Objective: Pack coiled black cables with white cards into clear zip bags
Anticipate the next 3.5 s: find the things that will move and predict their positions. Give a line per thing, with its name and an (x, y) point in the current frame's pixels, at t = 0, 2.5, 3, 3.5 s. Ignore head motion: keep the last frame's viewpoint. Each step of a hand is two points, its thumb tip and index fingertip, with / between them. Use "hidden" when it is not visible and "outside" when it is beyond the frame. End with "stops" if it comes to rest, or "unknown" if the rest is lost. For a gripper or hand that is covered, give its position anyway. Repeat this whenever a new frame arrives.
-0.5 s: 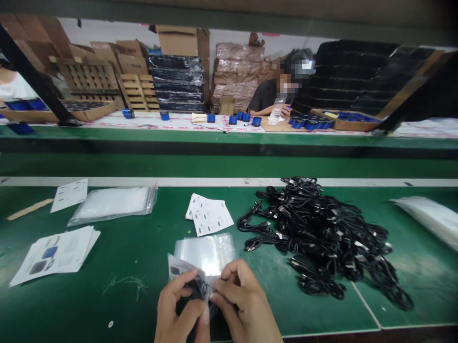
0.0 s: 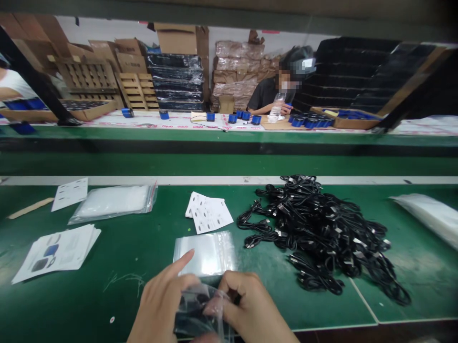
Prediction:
left hand: (206, 321)/(201, 290) (184, 279)/(186, 293) unknown
right hand: (209, 303)/(225, 316) (210, 293)/(212, 303) (200, 299)/(193, 321) (216, 282)/(210, 296)

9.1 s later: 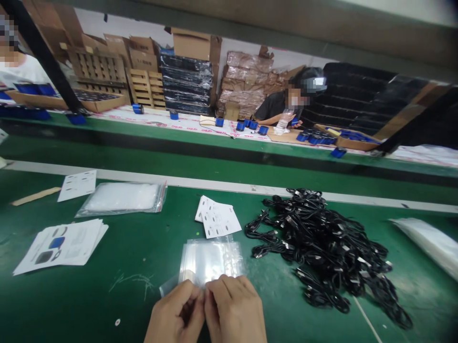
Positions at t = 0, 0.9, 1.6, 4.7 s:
clear zip bag: (182, 289) hidden (158, 263) (205, 279)
white printed card: (221, 220) (217, 216) (195, 297) (197, 275)
coiled black cable: (270, 249) (270, 249) (270, 249) (256, 284)
right hand: (216, 288)/(207, 303) (230, 234)/(219, 231) (205, 309)/(214, 288) (262, 277)/(259, 265)

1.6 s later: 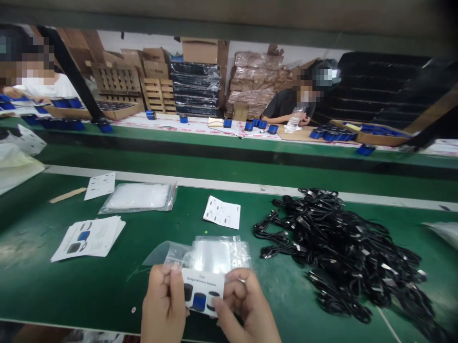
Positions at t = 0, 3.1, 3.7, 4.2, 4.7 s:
clear zip bag: (169, 257) (212, 276) (207, 280) (211, 281) (219, 304)
white printed card: (203, 292) (205, 271) (202, 274) (205, 273) (211, 302)
coiled black cable: (279, 251) (262, 282) (240, 286) (229, 290) (225, 302)
left hand: (178, 264)/(177, 275) (221, 285)/(219, 303) (219, 293)/(222, 295) (224, 296)/(225, 302) (234, 318)/(222, 292)
right hand: (212, 304)/(222, 285) (270, 276)/(265, 264) (250, 291)/(256, 300) (241, 300)/(236, 295) (228, 303)/(239, 312)

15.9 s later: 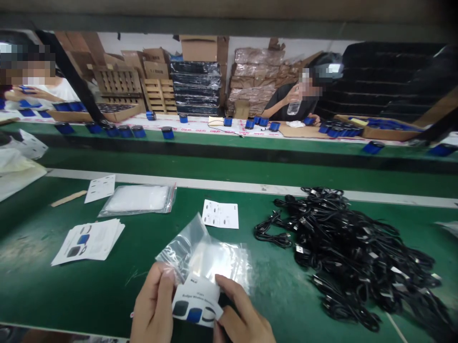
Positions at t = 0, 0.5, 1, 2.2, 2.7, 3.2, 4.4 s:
clear zip bag: (183, 250) (179, 246) (186, 248) (222, 264) (214, 257) (206, 263) (198, 286)
white printed card: (196, 301) (199, 300) (201, 304) hidden (219, 328) (226, 311) (216, 300)
left hand: (171, 268)/(175, 280) (166, 270)/(169, 275) (173, 269)/(175, 278) (205, 282)/(210, 295) (215, 284)/(212, 296) (207, 296)/(205, 316) unknown

